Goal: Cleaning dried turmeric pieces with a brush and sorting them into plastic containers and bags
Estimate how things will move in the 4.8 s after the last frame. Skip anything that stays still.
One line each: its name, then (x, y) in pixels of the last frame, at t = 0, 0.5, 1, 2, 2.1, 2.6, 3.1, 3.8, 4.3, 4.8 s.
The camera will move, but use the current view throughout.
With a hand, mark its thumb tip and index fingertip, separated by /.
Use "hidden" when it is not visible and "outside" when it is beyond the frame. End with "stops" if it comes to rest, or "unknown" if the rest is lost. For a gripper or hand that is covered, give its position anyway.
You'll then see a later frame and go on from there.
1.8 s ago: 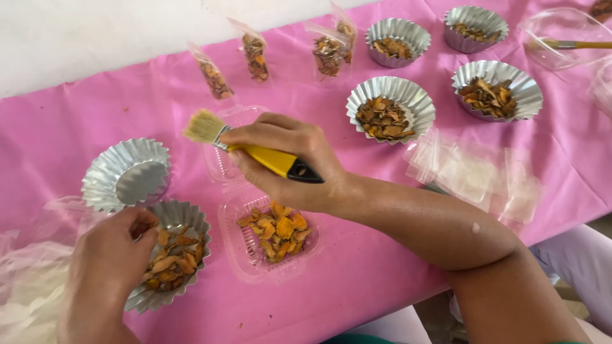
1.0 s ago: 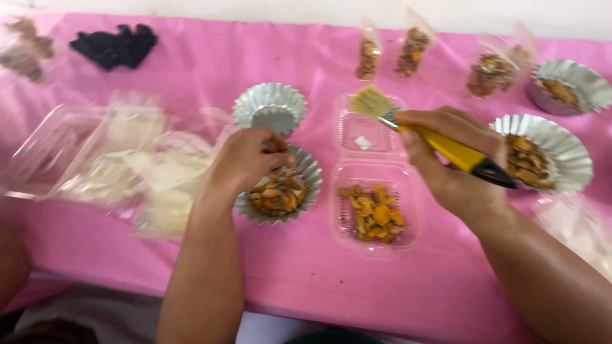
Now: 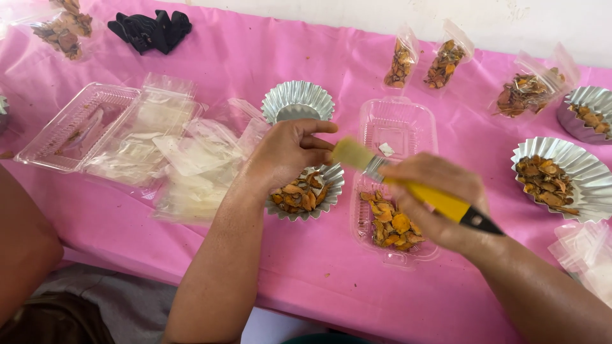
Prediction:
yellow-handled paintbrush: (417, 187) (444, 152) (495, 151) (487, 153) (484, 154) (474, 157) (414, 180) (417, 166) (409, 163) (433, 179)
small dried turmeric slice: (333, 150) (351, 155) (378, 201) hidden hidden hidden hidden hidden hidden hidden
oval dried turmeric slice: hidden hidden hidden hidden hidden hidden (339, 152) (372, 162) (379, 148) hidden
left hand: (329, 158)/(337, 129) (346, 164)/(353, 127) (374, 195)/(393, 174) (263, 168)/(283, 171) (259, 165)/(287, 163) (275, 175)/(310, 140) (341, 159)/(338, 103) (360, 160)/(377, 106) (373, 156)/(366, 126) (364, 146)/(366, 131)
right hand: (385, 186)/(376, 174) (420, 147)/(418, 138) (469, 142)/(462, 130) (461, 144)/(454, 132) (457, 143)/(449, 133) (448, 148)/(444, 135) (391, 174)/(383, 165) (385, 170)/(385, 153) (388, 164)/(389, 154) (406, 175)/(398, 155)

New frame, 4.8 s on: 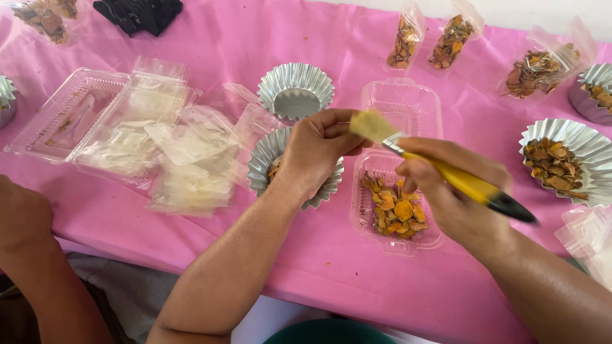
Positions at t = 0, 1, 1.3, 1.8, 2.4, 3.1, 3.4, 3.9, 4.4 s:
yellow-handled paintbrush: (440, 167) (511, 125) (509, 124) (508, 124) (452, 170) (485, 128) (490, 122) (518, 109) (502, 118)
thin dried turmeric slice: hidden hidden hidden hidden (333, 149) (362, 134) (365, 136) (384, 171) hidden
left hand: (366, 133)/(368, 117) (319, 178)/(320, 189) (282, 190)/(297, 189) (280, 181)/(291, 185) (323, 144)/(335, 153) (352, 129)/(359, 126) (352, 131)/(359, 130) (381, 167)/(378, 169) (274, 166)/(285, 168)
right hand: (411, 163)/(403, 142) (504, 114)/(488, 106) (505, 113)/(489, 103) (503, 115)/(487, 105) (421, 165)/(406, 151) (464, 113)/(438, 119) (472, 102)/(442, 115) (507, 88)/(482, 95) (484, 100)/(466, 103)

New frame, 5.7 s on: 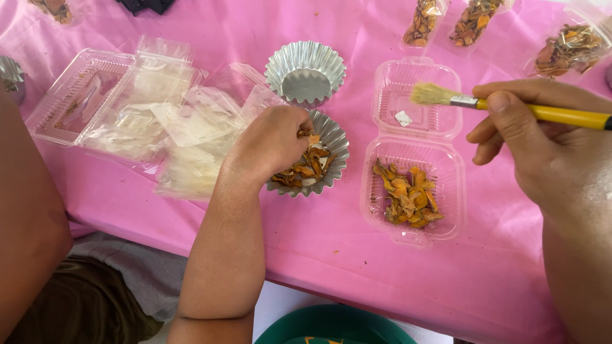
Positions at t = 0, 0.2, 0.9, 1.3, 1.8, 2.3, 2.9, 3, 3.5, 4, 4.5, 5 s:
yellow-handled paintbrush: (521, 110) (450, 158) (455, 155) (461, 118) (412, 138) (478, 135) (461, 142) (435, 143) (544, 98) (528, 105) (506, 142) (433, 168)
broad dried turmeric slice: (314, 140) (324, 134) (362, 117) (373, 116) (389, 137) (377, 116) (363, 93) (365, 93) hidden hidden hidden hidden
curved dried turmeric sliver: hidden hidden hidden hidden hidden hidden hidden hidden hidden hidden (340, 124) (362, 113)
left hand: (309, 139)/(308, 140) (336, 130)/(343, 130) (356, 114)/(362, 110) (367, 113)/(372, 111) (391, 128)/(396, 108) (375, 118)/(371, 95) (351, 102)/(345, 84) (354, 103)/(347, 86) (378, 171)/(412, 163) (275, 160)/(288, 161) (338, 131)/(346, 126) (351, 129)/(366, 104)
right hand: (497, 89)/(480, 90) (422, 162)/(407, 142) (430, 153)/(422, 136) (430, 130)/(429, 104) (411, 138)/(391, 125) (450, 135)/(426, 120) (434, 142)/(420, 119) (410, 149)/(400, 127) (520, 79)/(509, 70) (507, 89)/(496, 79) (470, 135)/(455, 118) (407, 170)/(392, 153)

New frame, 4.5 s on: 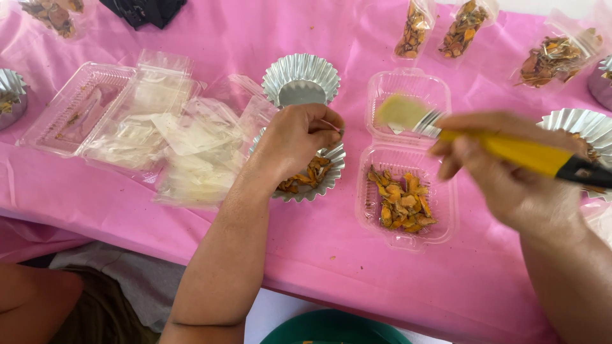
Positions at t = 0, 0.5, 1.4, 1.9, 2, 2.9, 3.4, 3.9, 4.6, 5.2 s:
yellow-handled paintbrush: (492, 144) (426, 170) (422, 139) (457, 128) (487, 122) (493, 119) (487, 121) (484, 120) (474, 128) (447, 145)
curved dried turmeric sliver: (337, 131) (358, 120) (389, 132) (368, 114) (375, 113) hidden hidden hidden hidden hidden
long pointed turmeric slice: hidden hidden hidden hidden hidden hidden hidden hidden (311, 149) (338, 126)
left hand: (335, 137)/(342, 132) (347, 135)/(361, 112) (379, 136)/(383, 137) (360, 120)/(364, 119) (359, 118)/(365, 120) (284, 168)/(304, 171) (311, 166)/(301, 174) (291, 182)/(301, 182) (296, 142)/(312, 148) (332, 125)/(339, 127)
right hand: (459, 138)/(445, 123) (402, 173)/(386, 157) (405, 140)/(408, 132) (435, 124)/(428, 118) (459, 109)/(452, 105) (469, 103)/(463, 101) (464, 105)/(457, 105) (462, 105)/(456, 104) (445, 116)/(438, 111) (421, 137)/(415, 125)

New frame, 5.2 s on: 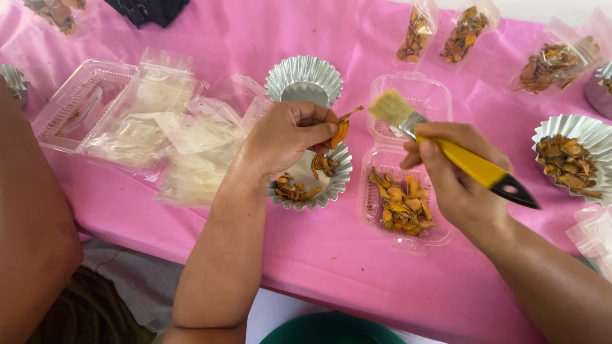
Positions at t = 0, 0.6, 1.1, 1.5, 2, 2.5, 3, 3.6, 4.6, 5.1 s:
yellow-handled paintbrush: (449, 150) (451, 176) (462, 154) (475, 128) (523, 112) (515, 121) (503, 127) (446, 137) (432, 140) (439, 158)
long pointed turmeric slice: (341, 129) (352, 138) (347, 115) (360, 134) (374, 204) stops
curled brown turmeric piece: hidden hidden hidden hidden hidden hidden (320, 143) (349, 135) (396, 139) (382, 124)
left hand: (335, 128)/(341, 130) (349, 136)/(352, 133) (340, 117)/(347, 116) (352, 134)/(362, 126) (358, 156)/(374, 156) (288, 165)/(302, 167) (304, 149)/(307, 148) (343, 145)/(338, 145) (392, 144)/(392, 133) (359, 118)/(362, 110)
right hand: (424, 142)/(418, 130) (421, 179)/(411, 157) (430, 156)/(412, 149) (441, 133)/(431, 126) (506, 106)/(490, 101) (490, 113)/(474, 108) (467, 122)/(453, 118) (418, 131)/(417, 116) (405, 141)/(410, 126) (419, 155)/(412, 144)

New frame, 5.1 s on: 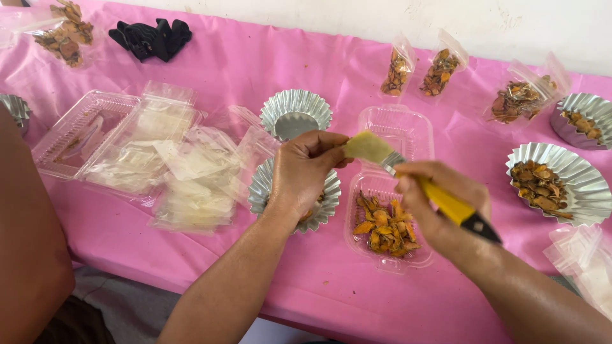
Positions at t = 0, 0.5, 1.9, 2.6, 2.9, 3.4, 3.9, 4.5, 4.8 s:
yellow-handled paintbrush: (421, 185) (446, 178) (477, 165) (488, 168) (486, 168) (454, 181) (437, 183) (422, 171) (422, 179)
curled brown turmeric piece: (369, 154) (356, 141) hidden hidden hidden hidden hidden hidden hidden
ragged dried turmeric piece: hidden hidden hidden hidden hidden (305, 163) (297, 145) (337, 163) (344, 164)
left hand: (348, 148)/(350, 141) (347, 144)/(351, 137) (267, 203)/(279, 206) (271, 198)/(286, 197) (272, 185)/(294, 176) (294, 170)/(314, 155) (298, 155)/(300, 123) (334, 171)/(333, 137) (339, 172)/(341, 139)
right hand: (403, 183)/(396, 173) (420, 172)/(420, 158) (455, 149)/(450, 141) (465, 150)/(461, 144) (461, 151)/(456, 142) (427, 174)/(423, 162) (412, 178)/(405, 169) (402, 172)/(392, 161) (399, 181)/(389, 171)

